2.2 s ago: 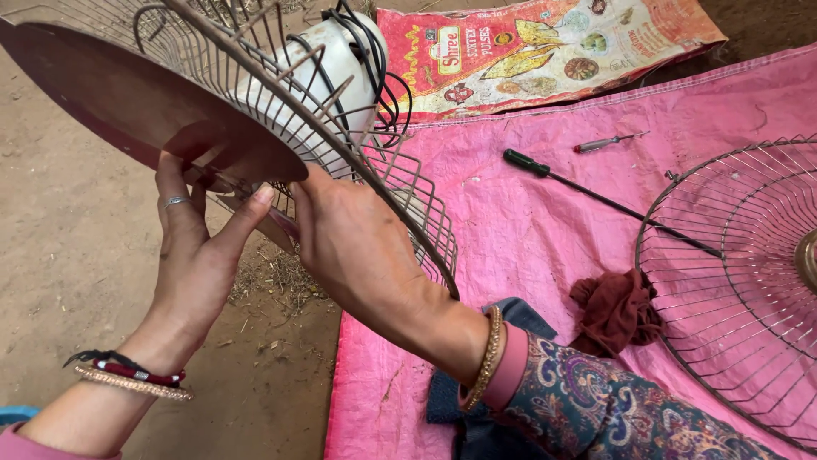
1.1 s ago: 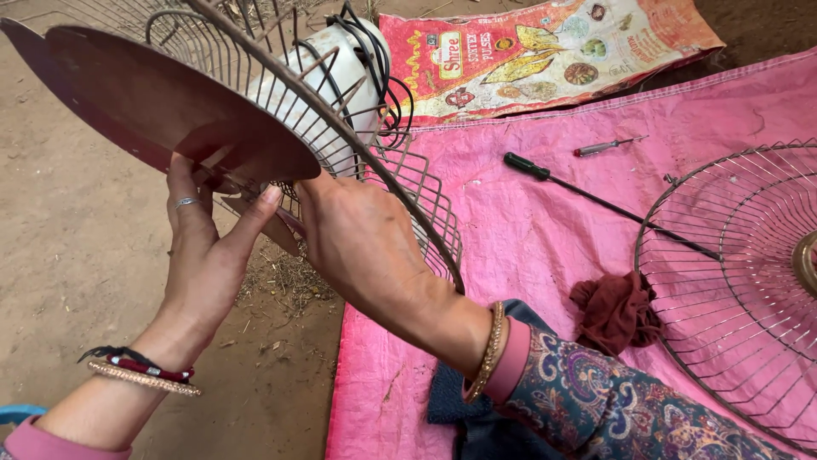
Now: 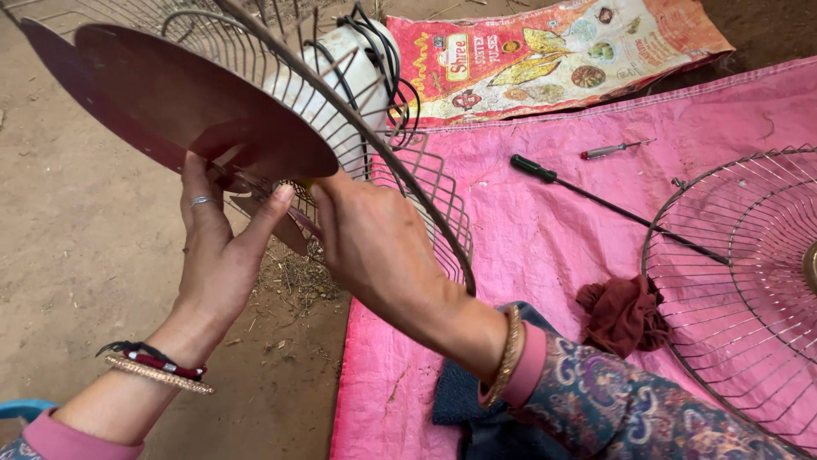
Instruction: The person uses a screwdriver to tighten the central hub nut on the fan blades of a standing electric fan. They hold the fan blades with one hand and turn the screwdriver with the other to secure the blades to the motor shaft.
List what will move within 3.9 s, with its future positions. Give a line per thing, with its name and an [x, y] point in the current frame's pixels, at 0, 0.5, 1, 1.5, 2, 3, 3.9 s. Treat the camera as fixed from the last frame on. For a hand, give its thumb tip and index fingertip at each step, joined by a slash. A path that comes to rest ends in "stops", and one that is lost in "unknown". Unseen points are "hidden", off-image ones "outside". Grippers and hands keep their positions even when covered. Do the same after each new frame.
left hand: [286, 194]/[211, 136] [291, 195]/[225, 135] [291, 199]/[202, 137] [294, 200]/[202, 138] [296, 201]/[188, 132] [289, 199]/[198, 145] [288, 197]/[199, 149]
right hand: [317, 192]/[312, 180] [329, 198]/[332, 193] [321, 210]/[312, 196] [321, 219]/[322, 218] [323, 195]/[324, 192] [329, 195]/[322, 184] [325, 207]/[323, 198]

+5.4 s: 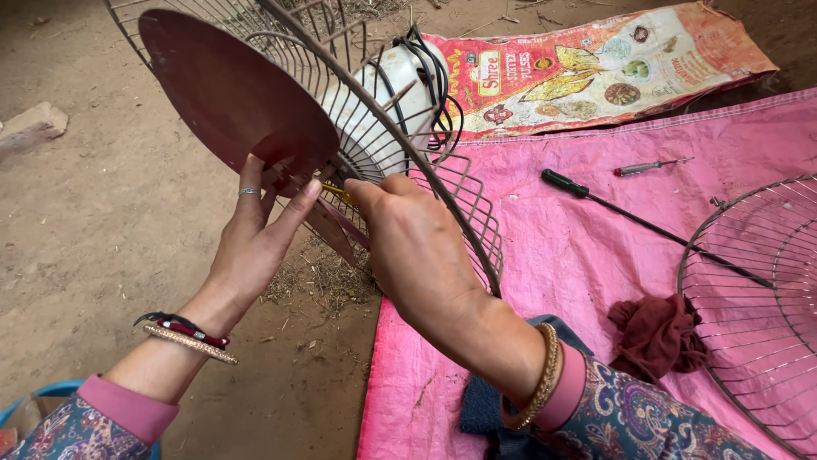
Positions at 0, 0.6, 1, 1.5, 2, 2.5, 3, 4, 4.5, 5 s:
dark red fan blades: [287, 164] [288, 159] [292, 164] [287, 159] [282, 153] [282, 171] [292, 158] [286, 167] [308, 165] [311, 174]
yellow-handled screwdriver: [341, 194] [342, 187] [360, 201] [340, 192] [352, 152] [306, 135] [336, 251] [311, 204] [377, 202] [375, 198]
left hand: [315, 188]/[274, 140] [317, 183]/[277, 137] [319, 187]/[276, 137] [307, 189]/[268, 138] [302, 181]/[272, 143] [307, 194]/[186, 127] [286, 165]/[287, 98] [237, 177]/[274, 98] [331, 194]/[236, 126] [361, 198]/[244, 145]
right hand: [392, 222]/[356, 180] [395, 221]/[359, 173] [390, 233]/[368, 195] [392, 229]/[358, 184] [378, 179]/[369, 136] [353, 209]/[329, 136] [380, 295]/[357, 237] [353, 241]/[329, 193] [409, 236]/[394, 188] [391, 236]/[387, 182]

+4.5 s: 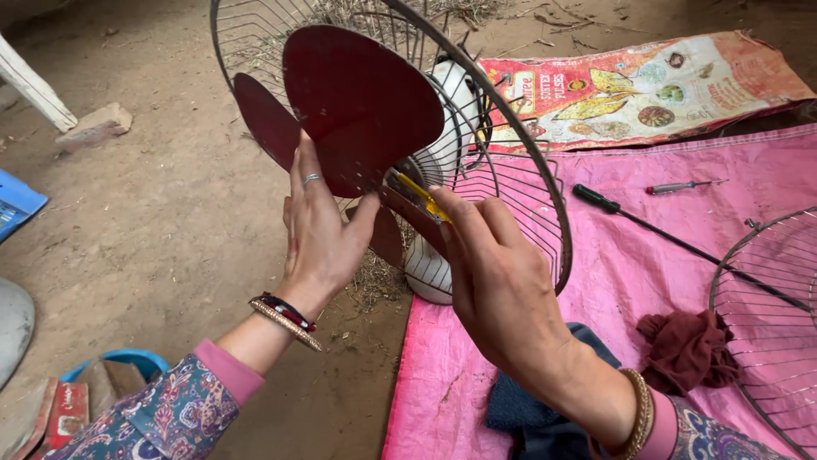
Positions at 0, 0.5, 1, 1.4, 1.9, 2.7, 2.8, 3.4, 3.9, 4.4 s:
yellow-handled screwdriver: [424, 199] [419, 197] [417, 197] [399, 192] [396, 198] [399, 188] [387, 188] [405, 196] [404, 213] [398, 200]
left hand: [375, 193]/[295, 129] [402, 198]/[299, 146] [390, 202]/[308, 146] [390, 212]/[320, 146] [385, 211]/[318, 148] [380, 203]/[325, 149] [381, 201]/[326, 146] [384, 205]/[317, 151] stops
right hand: [451, 232]/[441, 187] [432, 233]/[431, 183] [449, 232]/[428, 183] [433, 220]/[399, 179] [427, 219]/[398, 183] [426, 206]/[402, 180] [417, 203]/[397, 179] [433, 210]/[408, 188] [430, 224]/[413, 206] [422, 213]/[402, 189]

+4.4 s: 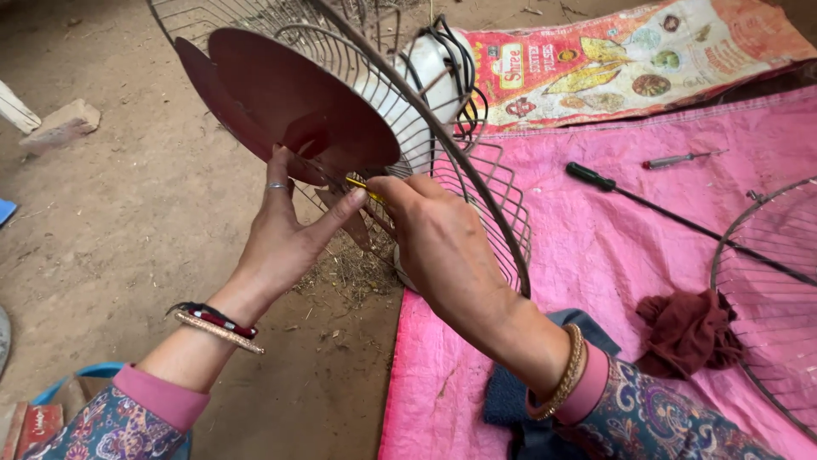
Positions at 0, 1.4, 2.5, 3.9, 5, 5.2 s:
dark red fan blades: [319, 160] [305, 153] [311, 158] [333, 176] stops
yellow-handled screwdriver: [370, 192] [390, 182] [366, 149] [407, 214] [404, 209] [399, 213]
left hand: [360, 196]/[281, 136] [356, 200]/[284, 142] [346, 189]/[286, 138] [344, 225]/[339, 207] [356, 191]/[272, 114] [364, 195]/[276, 132]
right hand: [397, 205]/[374, 179] [389, 195]/[395, 167] [377, 174]/[383, 163] [418, 228]/[422, 233] [402, 218]/[414, 202] [385, 222]/[400, 198]

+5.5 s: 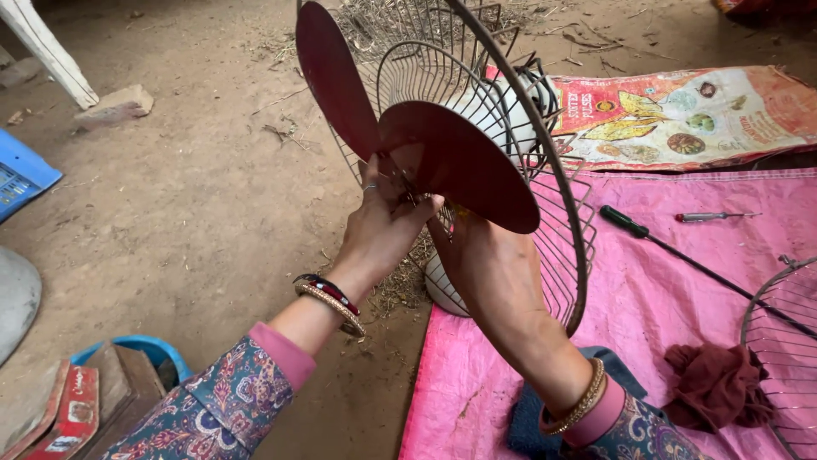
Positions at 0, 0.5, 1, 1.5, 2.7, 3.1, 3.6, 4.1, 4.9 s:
dark red fan blades: [408, 181] [401, 186] [412, 183] [390, 190] [414, 189] stops
yellow-handled screwdriver: [458, 212] [478, 226] [476, 216] [439, 215] [476, 213] [482, 211] [481, 209] [514, 209] [480, 230]
white electric fan with wire rear guard: [483, 123] [471, 113] [475, 107] [453, 112] [456, 132] stops
left hand: [437, 202]/[367, 152] [381, 183]/[324, 105] [480, 115]/outside [458, 166]/[441, 7] [518, 126]/[513, 6] [515, 131]/[510, 12] [533, 126]/[518, 3] [530, 123]/[523, 4] [537, 125]/[520, 8]
right hand: [432, 217]/[445, 193] [471, 229]/[478, 215] [471, 223]/[477, 205] [456, 240]/[441, 206] [485, 241]/[484, 207] [476, 214]/[485, 208] [476, 216]/[482, 202] [514, 204]/[524, 204] [492, 258]/[482, 229]

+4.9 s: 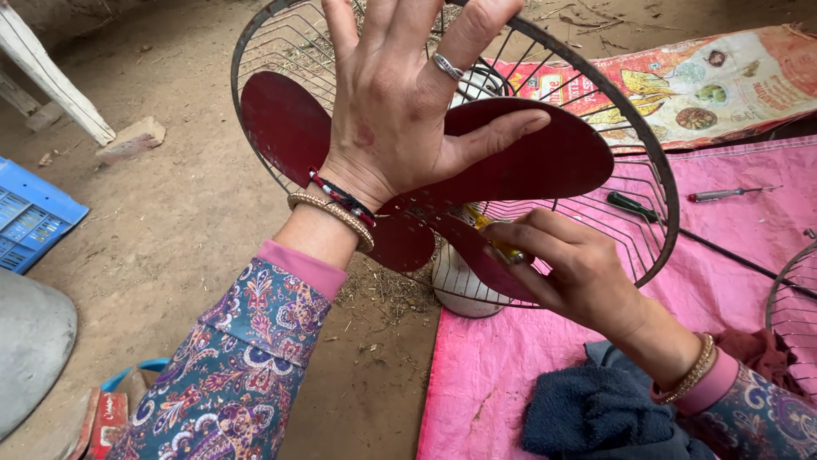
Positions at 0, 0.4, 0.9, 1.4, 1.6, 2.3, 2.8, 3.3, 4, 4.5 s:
yellow-handled screwdriver: [492, 233] [484, 226] [485, 220] [469, 212] [474, 219] [482, 222] [505, 232] [511, 228] [500, 213] [502, 211]
right hand: [506, 261]/[493, 232] [477, 238]/[486, 221] [477, 230]/[484, 210] [472, 240]/[470, 212] [465, 230]/[475, 211] [472, 232]/[482, 217] [497, 241]/[503, 219] [517, 232]/[520, 213] [502, 222]/[508, 205] [504, 223]/[517, 218]

